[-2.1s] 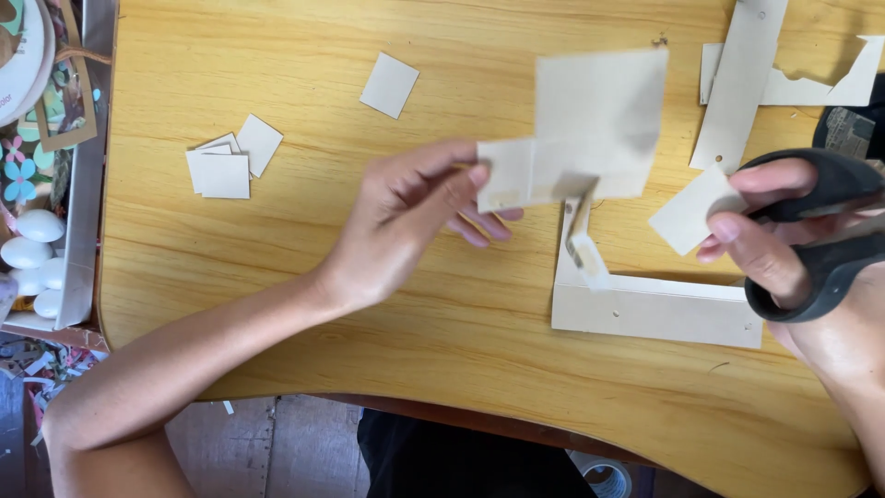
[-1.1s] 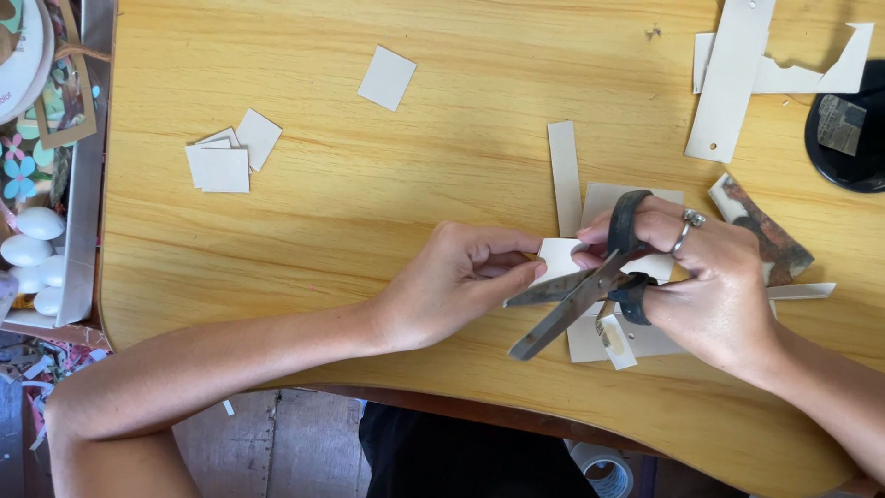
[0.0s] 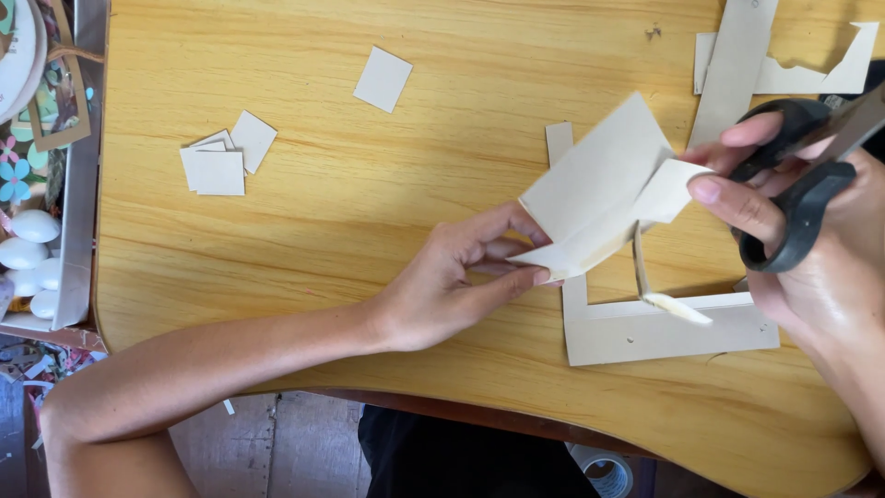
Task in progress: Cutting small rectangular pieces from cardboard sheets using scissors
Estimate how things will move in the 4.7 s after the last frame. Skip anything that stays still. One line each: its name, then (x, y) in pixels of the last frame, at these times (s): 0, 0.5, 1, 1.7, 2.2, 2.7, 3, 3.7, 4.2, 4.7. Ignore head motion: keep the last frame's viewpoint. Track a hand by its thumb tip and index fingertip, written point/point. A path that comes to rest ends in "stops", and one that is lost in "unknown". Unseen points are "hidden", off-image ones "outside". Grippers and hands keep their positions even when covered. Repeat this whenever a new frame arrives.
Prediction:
black-handled scissors: (821, 159) (832, 163) outside (800, 87) (869, 85) (774, 110) (806, 101) (807, 119) (671, 159) (684, 150)
creased cardboard sheet with flap and dangling strip: (597, 191) (594, 201) (694, 108) (648, 151) (585, 189) stops
small cardboard square with printed text on one side: (671, 191) (674, 197) (841, 66) (665, 102) (701, 65) (669, 97) (666, 93) (688, 93) (714, 19) (716, 25)
left hand: (541, 273)/(540, 260) (582, 223)/(596, 187) (655, 100)/(652, 60) (653, 115)/(693, 108) (625, 133)/(654, 45) (646, 76)/(659, 77) (641, 133)/(647, 119) (670, 120)/(672, 106) (666, 25)/(656, 31) (662, 53)/(641, 67)
right hand: (698, 188)/(732, 144) (706, 184)/(742, 153) (810, 124)/(811, 150) (685, 86)/(741, 74) (745, 71)/(786, 58) (647, 155)/(668, 147) (714, 126)/(689, 111) (678, 139)/(721, 98) (612, 273)/(578, 203) (607, 256)/(598, 200)

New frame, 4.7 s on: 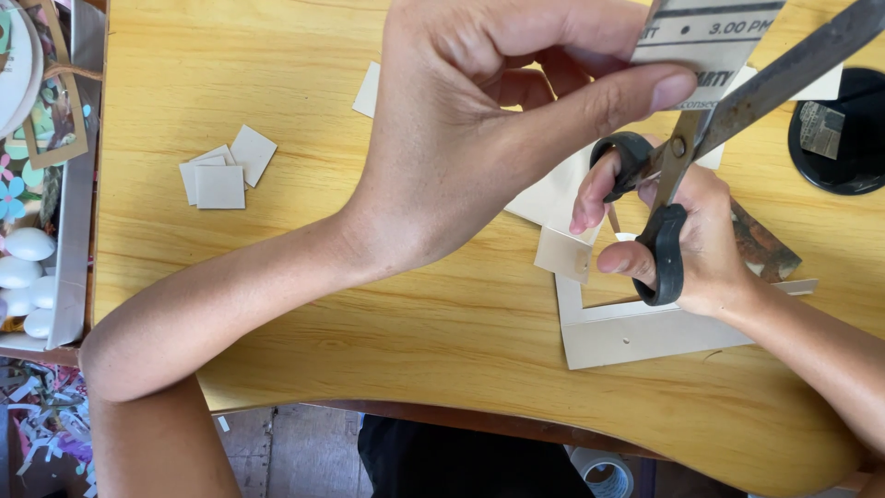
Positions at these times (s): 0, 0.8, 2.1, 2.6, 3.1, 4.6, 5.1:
black-handled scissors: (675, 159) (672, 157) (669, 153) (667, 153) (736, 101) (802, 80) (797, 81)
small cardboard square with printed text on one side: (705, 48) (691, 52) (680, 51) (677, 50) (635, 71) (522, 98) (522, 113)
left hand: (656, 73)/(637, 86) (671, 92)/(667, 75) (665, 80)/(639, 101) (666, 79)/(598, 125) (612, 59)/(648, 50) (458, 72)/(529, 64) (504, 132)/(523, 102)
right hand: (605, 262)/(594, 209) (598, 251)/(606, 222) (594, 240)/(620, 230) (582, 225)/(608, 226) (666, 134)/(643, 113) (736, 70)/(705, 75) (714, 69)/(701, 76)

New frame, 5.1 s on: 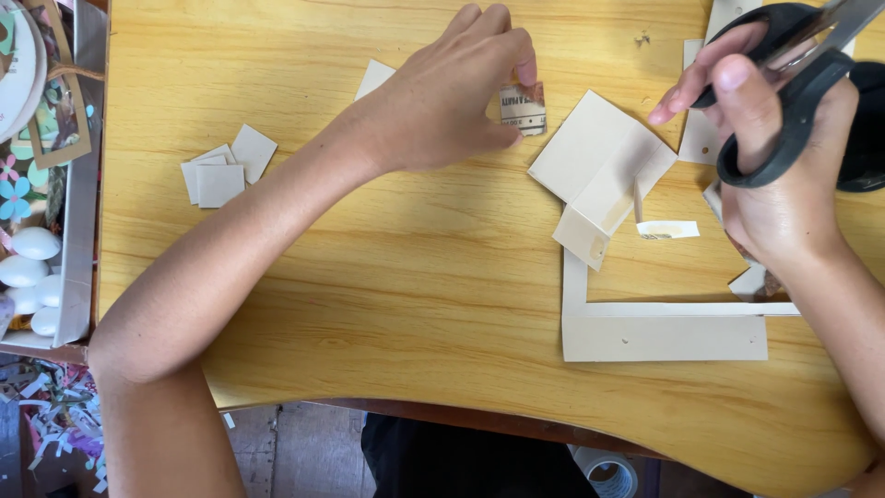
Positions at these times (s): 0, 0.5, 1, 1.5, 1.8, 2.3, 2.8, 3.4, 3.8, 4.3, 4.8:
black-handled scissors: (802, 72) (632, 122) (690, 86) (684, 93) (752, 80) (770, 79) (785, 70) (778, 78) (778, 78) (784, 72) (761, 93)
creased cardboard sheet with flap and dangling strip: (600, 166) (600, 166) (600, 166) (603, 183) (616, 180) (635, 191) (639, 177) (633, 184) (631, 184) (633, 172) (631, 180)
small cardboard square with printed text on one side: (523, 108) (531, 113) (599, 108) (574, 147) (591, 159) (598, 172) (610, 147) (602, 159) (606, 155) (628, 138) (630, 145)
left hand: (505, 127)/(524, 97) (507, 128)/(537, 73) (582, 94)/(609, 94) (570, 164)/(589, 90) (602, 175)/(585, 157) (597, 169)/(567, 182) (588, 139)/(574, 157) (574, 138)/(559, 165) (579, 129)/(569, 163) (612, 112)/(592, 135) (622, 163)/(597, 172)
right hand: (717, 60)/(704, 68) (598, 176)/(680, 120) (636, 131)/(674, 107) (626, 155)/(660, 119) (647, 151)/(681, 105) (656, 153)/(698, 106) (662, 133)/(718, 83) (657, 140)/(709, 97) (657, 140)/(710, 93) (665, 126)/(707, 83) (644, 140)/(693, 108)

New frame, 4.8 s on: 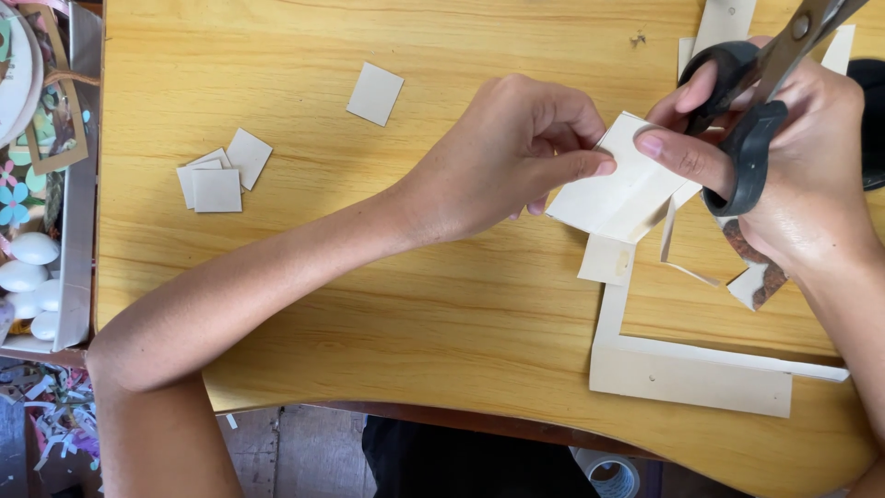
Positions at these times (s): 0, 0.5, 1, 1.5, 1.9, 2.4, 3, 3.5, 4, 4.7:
black-handled scissors: (758, 94) (753, 93) (756, 94) (746, 95) (747, 95) (744, 97) (755, 88) (732, 105) (788, 167) (765, 176)
creased cardboard sheet with flap and dangling strip: (622, 187) (623, 189) (627, 190) (624, 192) (624, 193) (623, 195) (618, 194) (615, 215) (715, 50) (745, 65)
small cardboard square with printed text on one side: (625, 148) (623, 148) (625, 150) (623, 153) (622, 153) (620, 157) (615, 160) (602, 184) (609, 33) (652, 129)
left hand: (617, 166)/(591, 176) (611, 159)/(576, 177) (622, 152)/(580, 181) (613, 155)/(573, 180) (612, 154)/(573, 182) (609, 161)/(575, 178) (610, 151)/(581, 167) (607, 170)/(591, 188) (559, 32)/(568, 34) (624, 141)/(630, 117)
right hand: (640, 142)/(689, 109) (636, 142)/(688, 109) (638, 146)/(688, 111) (632, 150)/(679, 114) (633, 150)/(683, 115) (631, 155)/(679, 118) (642, 143)/(685, 108) (630, 153)/(662, 122) (715, 153)/(719, 127) (659, 140)/(688, 151)

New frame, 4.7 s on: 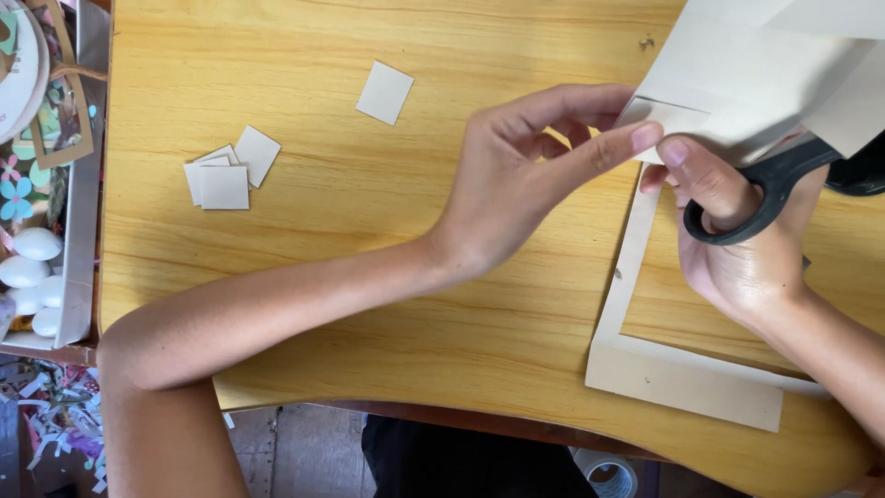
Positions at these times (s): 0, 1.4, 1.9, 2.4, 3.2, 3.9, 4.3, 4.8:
black-handled scissors: (774, 180) (773, 173) (782, 134) (646, 166) (658, 154) (667, 164) stops
creased cardboard sheet with flap and dangling strip: (761, 69) (752, 68) outside (630, 7) (766, 33) (763, 36) (758, 35) (755, 34)
small cardboard square with printed text on one side: (664, 131) (654, 132) hidden hidden (667, 42) (675, 52) stops
left hand: (638, 143)/(644, 119) (632, 129)/(643, 119) (530, 2)/(504, 37) unknown
right hand: (670, 142)/(698, 154) (664, 138)/(702, 134) (671, 180)/(686, 89) (600, 281)/(583, 215) (612, 268)/(571, 158) (616, 279)/(576, 189) (619, 276)/(584, 198) (611, 268)/(585, 191)

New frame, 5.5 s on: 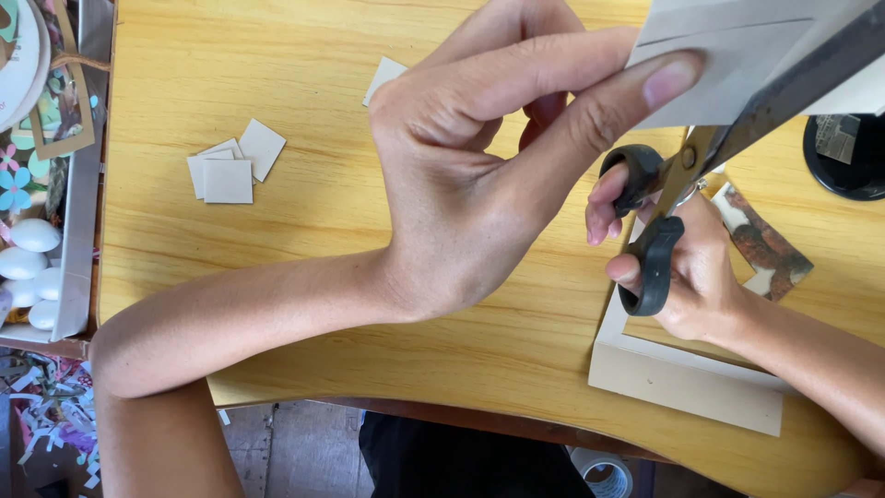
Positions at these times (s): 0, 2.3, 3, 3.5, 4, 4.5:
black-handled scissors: (682, 166) (778, 139) (722, 119) (787, 98) (779, 98) (779, 97)
creased cardboard sheet with flap and dangling strip: (788, 44) (571, 59) (623, 241) (645, 188) stops
small cardboard square with printed text on one side: (712, 76) hidden (615, 206) (635, 143) stops
left hand: (657, 85)/(660, 60) (507, 22)/(504, 33) (616, 196)/(626, 148) (622, 184)/(603, 178) (624, 149)/(630, 158) (627, 149)/(628, 161)
right hand: (619, 272)/(597, 199) (709, 223)/(704, 214) (619, 190)/(654, 173) (660, 125)/(710, 118) stops

